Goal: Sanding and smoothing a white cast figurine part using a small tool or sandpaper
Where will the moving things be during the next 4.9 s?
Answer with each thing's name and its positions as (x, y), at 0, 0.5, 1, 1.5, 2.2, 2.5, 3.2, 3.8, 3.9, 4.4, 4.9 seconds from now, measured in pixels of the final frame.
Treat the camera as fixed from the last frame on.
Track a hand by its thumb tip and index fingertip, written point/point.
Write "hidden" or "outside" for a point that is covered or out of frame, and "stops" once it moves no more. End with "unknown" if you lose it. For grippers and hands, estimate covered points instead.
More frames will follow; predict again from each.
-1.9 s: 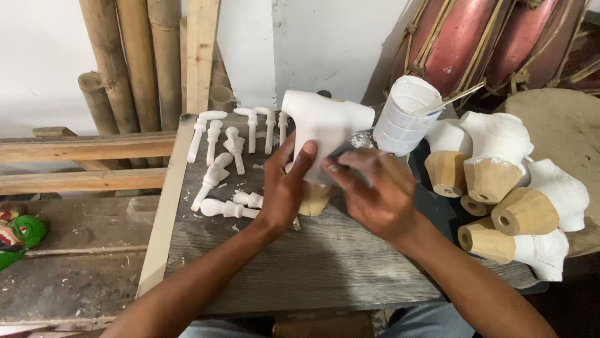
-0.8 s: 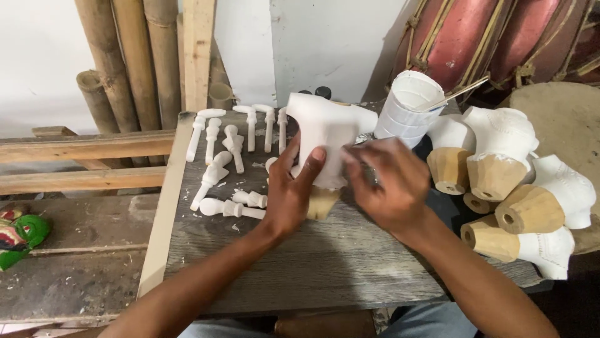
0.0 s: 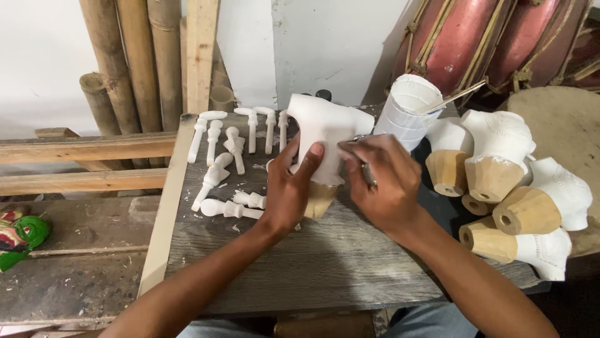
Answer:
white wooden puppet torso: (326, 145) (326, 150) (323, 149) (328, 151) (328, 153) (327, 154) (326, 153) (326, 153) (328, 155) (335, 158) (328, 153)
gray sandpaper piece: (351, 150) (353, 146) (348, 147) (344, 156) (349, 152) (348, 152) (340, 163) (336, 164) (346, 157) (364, 140) (363, 142)
left hand: (334, 147)/(331, 127) (338, 141)/(333, 129) (332, 144)/(337, 136) (327, 140)/(337, 135) (315, 143)/(333, 151) (318, 138)/(336, 147) (313, 138)/(333, 154) (310, 133)/(333, 157) (313, 133)/(337, 159) (337, 154)/(342, 149) (315, 138)/(334, 148)
right hand: (341, 150)/(344, 150) (345, 143)/(347, 141) (342, 143)/(340, 147) (340, 155)/(333, 160) (346, 147)/(338, 149) (351, 148)/(339, 148) (336, 157)/(332, 162) (336, 157)/(331, 165) (347, 154)/(339, 159) (352, 136)/(357, 134) (357, 145)/(364, 150)

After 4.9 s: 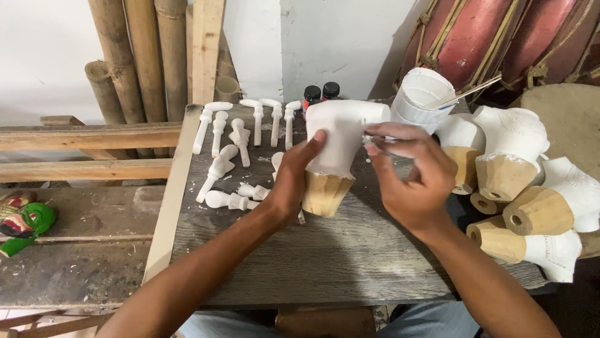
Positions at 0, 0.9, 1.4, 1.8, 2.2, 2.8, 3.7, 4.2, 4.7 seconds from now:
white wooden puppet torso: (336, 148) (317, 131) (312, 124) (323, 122) (324, 125) (324, 143) (326, 143) (334, 146) (333, 143)
gray sandpaper piece: (373, 139) (342, 148) (347, 150) (358, 153) (365, 139) (371, 136) (373, 134) (392, 128) (380, 138)
left hand: (323, 133)/(342, 144) (313, 125)/(326, 135) (324, 133)/(310, 114) (339, 154)/(295, 111) (347, 163)/(313, 128) (348, 154)/(324, 120) (349, 177)/(329, 140) (363, 162)/(328, 138) (362, 162)/(326, 152)
right hand: (367, 141)/(373, 147) (357, 155)/(340, 158) (356, 153)/(344, 149) (352, 151)/(345, 152) (366, 144)/(343, 136) (369, 152)/(359, 145) (374, 146)/(354, 156) (386, 138)/(371, 135) (365, 132)/(356, 149)

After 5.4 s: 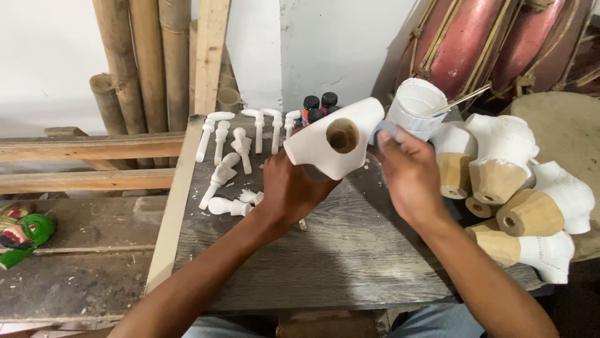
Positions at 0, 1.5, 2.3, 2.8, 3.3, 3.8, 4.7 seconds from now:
white wooden puppet torso: (336, 145) (322, 135) (320, 134) (322, 137) (325, 140) stops
gray sandpaper piece: (383, 132) (363, 144) stops
left hand: (345, 166)/(313, 158) (347, 156)/(309, 156) (347, 156)/(308, 153) (349, 160)/(310, 151) (350, 161)/(310, 152) (359, 161)/(316, 144) (354, 158)/(314, 147)
right hand: (378, 131)/(361, 126) (364, 158)/(353, 145) (366, 158)/(355, 140) (369, 150)/(359, 134) (364, 155)/(356, 149) (370, 156)/(363, 143) (365, 154)/(359, 143)

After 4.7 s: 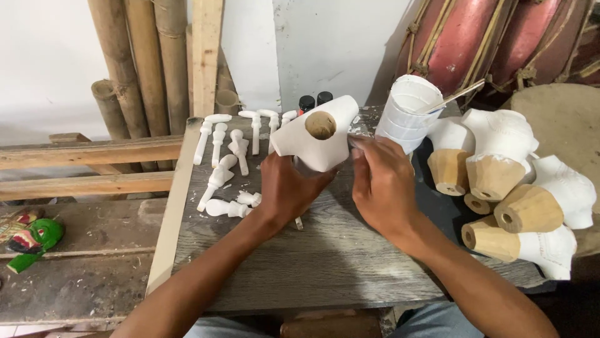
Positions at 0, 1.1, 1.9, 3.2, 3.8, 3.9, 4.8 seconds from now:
white wooden puppet torso: (317, 139) (319, 138) (315, 139) (314, 134) (313, 144) (311, 146) (310, 149)
gray sandpaper piece: (357, 142) (361, 141) (359, 139) (354, 143) (338, 154) (338, 156) (341, 158)
left hand: (344, 157)/(306, 147) (341, 166)/(306, 157) (343, 169)/(308, 163) (349, 155)/(310, 148) (321, 135)/(311, 129) (319, 130)/(314, 132) (313, 126)/(324, 143)
right hand: (356, 152)/(350, 141) (365, 152)/(359, 142) (364, 146)/(353, 143) (361, 149)/(353, 142) (336, 160)/(328, 153) (335, 161)/(327, 155) (337, 156)/(334, 154)

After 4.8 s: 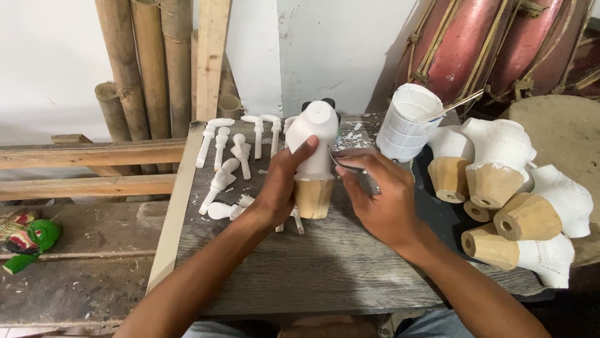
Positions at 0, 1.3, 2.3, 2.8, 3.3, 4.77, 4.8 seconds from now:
white wooden puppet torso: (314, 155) (329, 163) stops
gray sandpaper piece: (345, 164) (361, 169) (351, 187) (368, 162) (347, 189) (377, 157) (373, 165)
left hand: (317, 133)/(327, 149) (322, 138)/(337, 149) (327, 145)/(339, 149) (336, 150)/(348, 155) (335, 150)/(346, 157) (323, 140)/(347, 167) (321, 139)/(347, 167)
right hand: (341, 162)/(338, 159) (345, 162)/(346, 156) (331, 181)/(342, 176) (355, 152)/(376, 159) (326, 180)/(348, 189) (348, 146)/(363, 160) (346, 148)/(361, 163)

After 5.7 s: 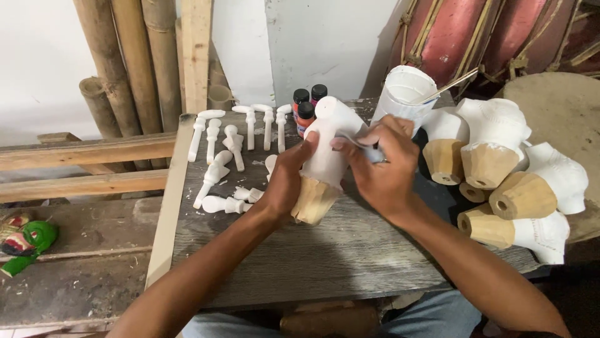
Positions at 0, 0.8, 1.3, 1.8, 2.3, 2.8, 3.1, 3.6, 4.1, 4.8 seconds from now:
gray sandpaper piece: (366, 149) (340, 176) (369, 141) (347, 168) (363, 147) (347, 176) (350, 174) (352, 169) (365, 153) (364, 153)
left hand: (315, 131)/(334, 154) (310, 129)/(326, 146) (318, 126)/(341, 154) (306, 126)/(329, 152) (307, 125)/(330, 149) (308, 124)/(330, 146) (306, 121)/(330, 145) (312, 123)/(336, 150) (315, 131)/(335, 150) (330, 131)/(341, 154)
right hand: (337, 141)/(357, 148) (315, 169)/(339, 175) (343, 132)/(366, 144) (319, 160)/(346, 170) (330, 137)/(357, 145) (317, 167)/(341, 175) (316, 164)/(345, 171) (327, 156)/(347, 166) (332, 143)/(359, 151) (336, 144)/(352, 152)

